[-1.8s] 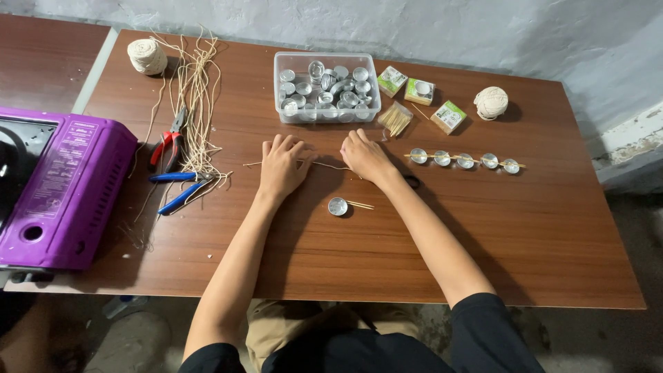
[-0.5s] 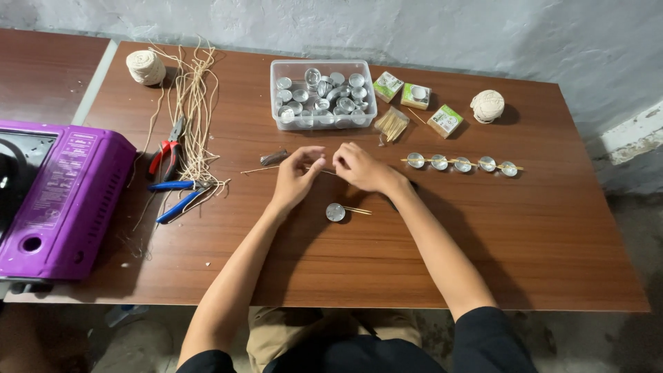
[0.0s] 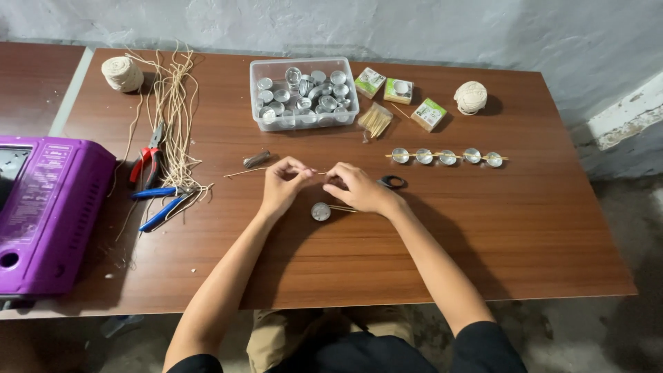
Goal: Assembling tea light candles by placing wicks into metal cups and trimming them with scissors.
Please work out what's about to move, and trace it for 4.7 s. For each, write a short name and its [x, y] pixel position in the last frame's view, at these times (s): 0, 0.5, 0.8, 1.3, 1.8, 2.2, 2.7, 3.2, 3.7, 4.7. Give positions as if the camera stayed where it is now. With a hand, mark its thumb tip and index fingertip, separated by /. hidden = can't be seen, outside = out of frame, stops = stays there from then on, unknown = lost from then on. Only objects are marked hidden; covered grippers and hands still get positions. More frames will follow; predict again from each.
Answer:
pair of wooden toothpicks: [344, 208] [344, 208] [340, 207] [343, 203] [341, 204] [341, 190] [339, 183] stops
left hand: [312, 169]/[306, 166] [310, 170]/[308, 162] [311, 166]/[309, 158] [307, 159]/[308, 156] [312, 163]/[311, 155] [337, 184]/[336, 175] [336, 182]/[337, 177] stops
right hand: [329, 191]/[331, 184] [344, 212]/[349, 206] [345, 211]/[352, 207] [349, 207]/[356, 205] [348, 210]/[355, 205] [341, 194]/[340, 197] [342, 186]/[341, 184] [341, 183]/[338, 180] [344, 182]/[340, 176] [347, 180]/[342, 179]

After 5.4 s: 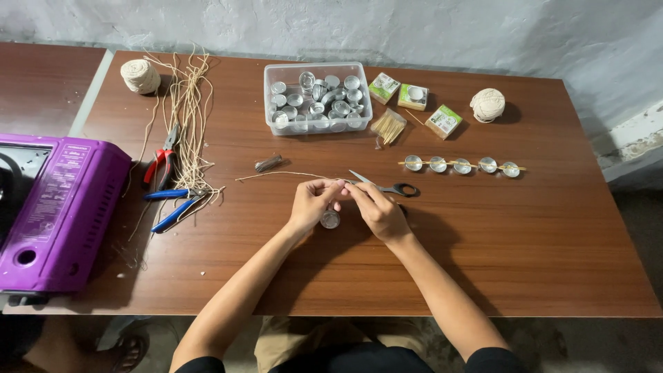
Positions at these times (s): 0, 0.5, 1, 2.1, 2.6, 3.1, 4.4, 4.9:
pair of wooden toothpicks: [346, 186] [351, 186] [347, 189] [350, 193] [349, 192] [349, 195] [346, 205] [346, 203]
left hand: [345, 182]/[346, 186] [353, 195]/[351, 181] [346, 192]/[344, 190] [346, 194]/[345, 191] [348, 193]/[347, 190] [345, 194]/[347, 188] stops
right hand: [352, 190]/[344, 186] [355, 186]/[352, 181] [354, 190]/[348, 185] [355, 193]/[348, 189] [352, 194]/[347, 194] [351, 194]/[347, 192] [349, 202]/[347, 202] [349, 201]/[346, 201]

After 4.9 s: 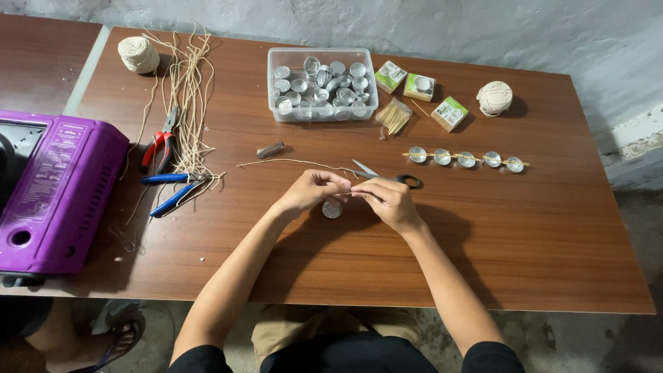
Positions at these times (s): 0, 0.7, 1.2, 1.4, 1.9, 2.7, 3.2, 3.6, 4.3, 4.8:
pair of wooden toothpicks: [350, 193] [350, 186] [360, 178] [357, 177] [360, 180] [358, 184] stops
right hand: [353, 190]/[351, 191] [356, 185]/[352, 186] [364, 175]/[361, 172] [364, 176]/[360, 173] [363, 182]/[357, 168] [357, 186]/[356, 175] [355, 189]/[354, 179] stops

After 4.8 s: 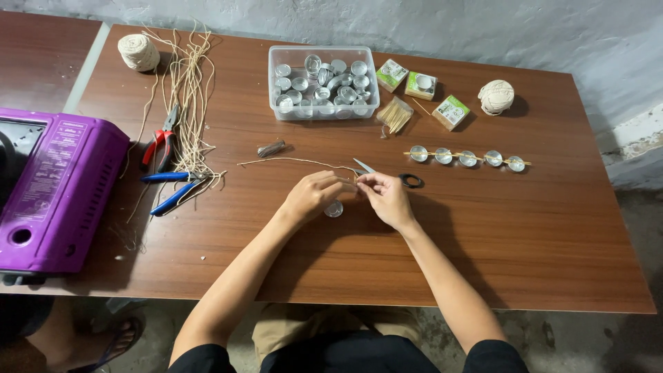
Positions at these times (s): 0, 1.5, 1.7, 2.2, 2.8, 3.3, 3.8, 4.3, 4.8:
pair of wooden toothpicks: [356, 182] [358, 178] [356, 178] [357, 182] [348, 209] [360, 182] [362, 178] [354, 178] [356, 183]
left hand: [350, 188]/[346, 193] [355, 184]/[352, 183] [354, 186]/[348, 180] [350, 184]/[343, 183] [349, 207]/[345, 207] [356, 181]/[359, 182] [358, 180]/[360, 181] [351, 176]/[349, 176] [352, 184]/[348, 181]
right hand: [357, 186]/[355, 180] [360, 180]/[376, 172] [360, 177]/[374, 172] [363, 185]/[363, 176] [354, 208]/[355, 192] [362, 182]/[373, 167] [363, 179]/[374, 172] [354, 181]/[359, 173] [353, 187]/[352, 180]

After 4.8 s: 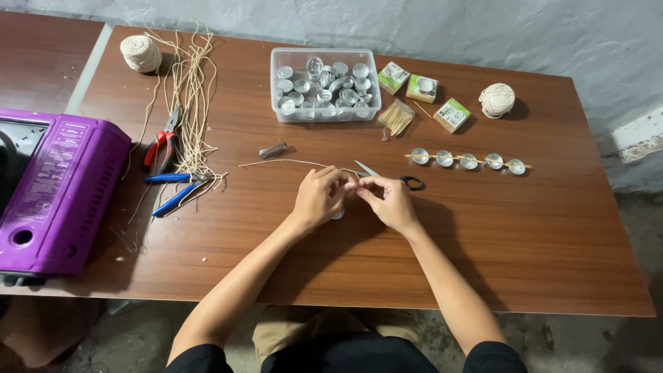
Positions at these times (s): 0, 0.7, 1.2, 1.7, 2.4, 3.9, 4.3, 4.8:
length of cream wick string: [300, 161] [300, 161] [300, 161] [300, 161] [300, 161] [300, 161] [292, 159] [278, 167]
pair of wooden toothpicks: [357, 185] [359, 184] [360, 178] [358, 183] [359, 189] [342, 192] stops
left hand: [353, 186]/[349, 183] [355, 186]/[352, 186] [356, 184]/[356, 178] [353, 182]/[353, 177] [357, 189]/[355, 187] [333, 174]/[332, 165] [345, 170]/[340, 164] [335, 154]/[333, 149]
right hand: [355, 189]/[353, 182] [359, 188]/[358, 186] [360, 182]/[358, 174] [355, 186]/[355, 180] [360, 195]/[356, 191] [369, 187]/[366, 183] [395, 195]/[393, 177] [401, 209]/[399, 187]

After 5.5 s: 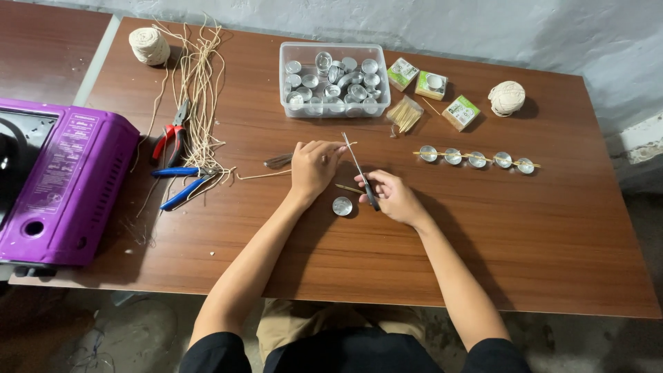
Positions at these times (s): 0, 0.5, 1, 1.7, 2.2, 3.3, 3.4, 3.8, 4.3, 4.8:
length of cream wick string: [289, 171] [290, 166] [290, 165] [292, 166] [290, 164] [294, 149] [294, 149] [294, 149] [281, 155] [290, 156]
black-handled scissors: [362, 174] [361, 173] [361, 174] [361, 175] [370, 170] [388, 173] stops
left hand: [342, 149]/[344, 146] [347, 153]/[347, 152] [347, 156]/[347, 155] [346, 155]/[346, 154] [341, 152]/[342, 150] [314, 143]/[317, 137] [313, 142]/[313, 137] [334, 148]/[334, 141] [339, 160]/[339, 158] [356, 172]/[355, 166]
right hand: [358, 201]/[358, 181] [354, 190]/[354, 179] [354, 192]/[353, 183] [356, 192]/[354, 184] [364, 191]/[362, 174] [405, 197]/[396, 173] [403, 194]/[393, 170] [360, 193]/[362, 184] [361, 192]/[362, 188] [361, 185]/[360, 182]

